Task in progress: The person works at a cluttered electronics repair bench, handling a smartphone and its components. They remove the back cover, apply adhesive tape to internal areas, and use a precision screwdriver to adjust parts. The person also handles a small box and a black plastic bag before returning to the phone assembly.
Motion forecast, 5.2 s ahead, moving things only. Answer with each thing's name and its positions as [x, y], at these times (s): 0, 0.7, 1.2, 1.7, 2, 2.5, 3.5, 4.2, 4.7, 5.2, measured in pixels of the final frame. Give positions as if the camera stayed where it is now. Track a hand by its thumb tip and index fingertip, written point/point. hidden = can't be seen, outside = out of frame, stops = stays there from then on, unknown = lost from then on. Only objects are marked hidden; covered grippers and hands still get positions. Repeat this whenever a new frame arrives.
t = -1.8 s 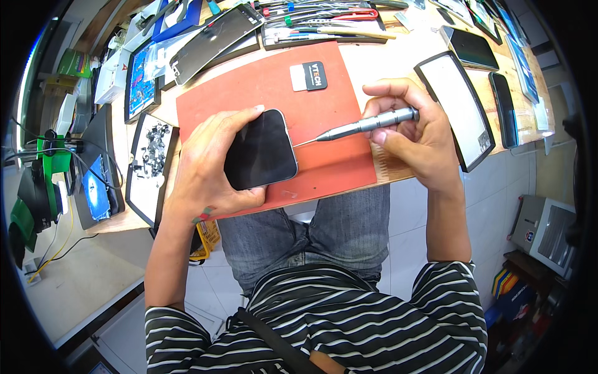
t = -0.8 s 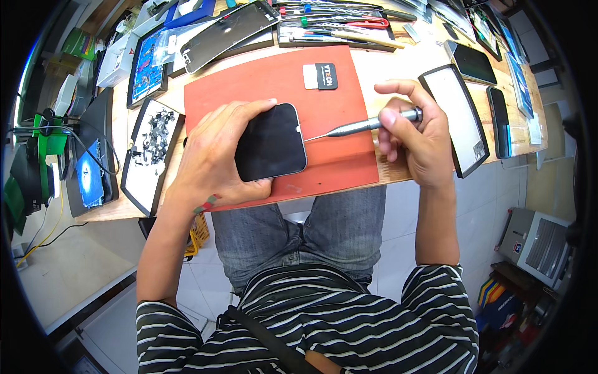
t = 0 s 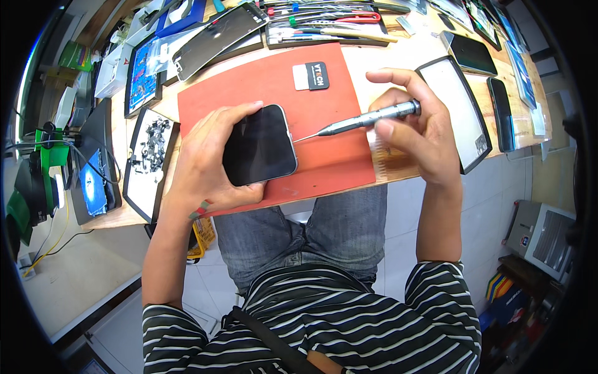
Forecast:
black smartphone with silver frame: [254, 148] [253, 148] [255, 149] [255, 148] [254, 148] [254, 148] [245, 147] [202, 154] [170, 171] [216, 158]
silver precision screwdriver: [363, 121] [364, 107] [360, 110] [360, 113] [361, 112] [359, 112] [360, 102] [395, 88] [388, 88] [389, 87]
red and green adhesive strip: [199, 210] [197, 211] [199, 211] [203, 210] [202, 210] [203, 211] [199, 211] [173, 219] [153, 229] [182, 224]
left hand: [254, 175]/[258, 105] [252, 175]/[255, 106] [254, 176]/[259, 108] [256, 176]/[260, 107] [255, 175]/[261, 106] [255, 177]/[259, 106] [254, 174]/[252, 103] [232, 188]/[205, 105] [226, 193]/[170, 103] [238, 177]/[207, 101]
right hand: [375, 95]/[368, 80] [377, 92]/[375, 78] [370, 89]/[365, 85] [376, 95]/[367, 83] [378, 94]/[369, 80] [374, 104]/[366, 71] [380, 108]/[375, 69] [406, 92]/[410, 81] [374, 90]/[375, 82] [259, 175]/[247, 148]

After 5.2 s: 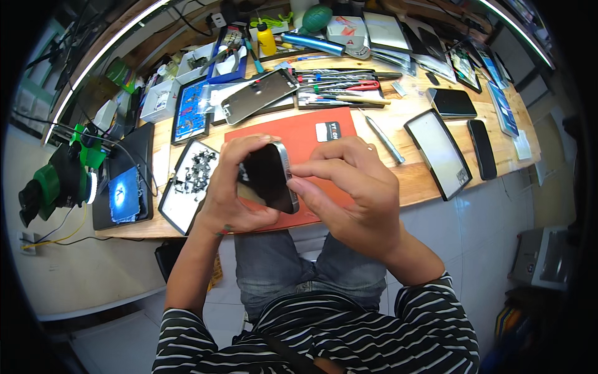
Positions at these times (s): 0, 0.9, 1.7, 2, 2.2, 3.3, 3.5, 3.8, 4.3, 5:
red and green adhesive strip: [225, 229] [241, 226] [225, 222] [224, 218] [241, 220] [281, 209] [281, 202] [242, 195] [250, 211] [161, 89]
small gray adhesive strip: hidden hidden hidden hidden hidden hidden hidden [274, 198] [240, 182] [233, 230]
small clear film scrap: [310, 215] [310, 215] [310, 215] [310, 215] [310, 215] [160, 95] hidden hidden hidden hidden
left hand: [271, 202]/[263, 140] [277, 203]/[284, 145] [275, 198]/[275, 139] [273, 191]/[269, 133] [280, 195]/[281, 142] [302, 190]/[289, 142] [293, 183]/[286, 144] [294, 172]/[288, 137] [240, 126]/[235, 110] [232, 163]/[238, 150]
right hand: [299, 189]/[296, 168] [315, 180]/[321, 177] [307, 126]/[312, 123] [322, 147]/[324, 141] [316, 224]/[323, 208] [163, 96]/[158, 90] [203, 130]/[218, 120] [256, 197]/[254, 180] [260, 206]/[261, 203] [160, 83]/[165, 81]

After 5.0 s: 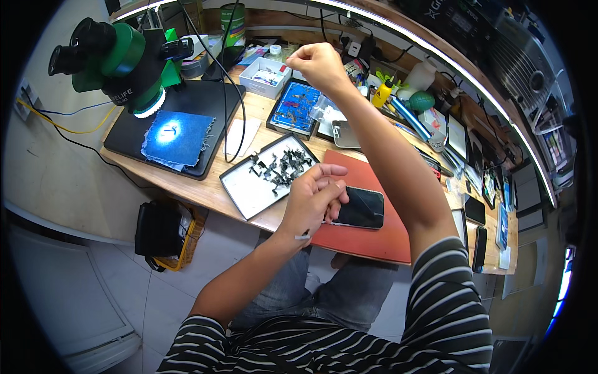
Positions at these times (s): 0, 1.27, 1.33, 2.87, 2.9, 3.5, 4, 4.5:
black smartphone with silver frame: [348, 207] [348, 207] [348, 207] [348, 207] [348, 207] [369, 183] [373, 192] [382, 198]
black and silver YTECH pry card: [402, 194] [402, 194] [402, 194] [402, 194] [402, 194] [402, 194] [427, 193] [412, 190]
small gray adhesive strip: [302, 237] [343, 219] [347, 223] [294, 63] [294, 63] hidden hidden hidden
left hand: [341, 181]/[343, 172] [341, 149]/[339, 136] [344, 152]/[340, 139] [358, 233]/[366, 205] [357, 234]/[367, 201] [376, 212]/[382, 151] [385, 171]/[375, 161] [365, 162]/[375, 159]
right hand: [289, 63]/[291, 64] [351, 221]/[352, 201] [351, 226]/[355, 207] [296, 61]/[300, 59] [303, 63]/[308, 62] [429, 207]/[430, 203] [424, 193]/[426, 194] [404, 191]/[409, 182]

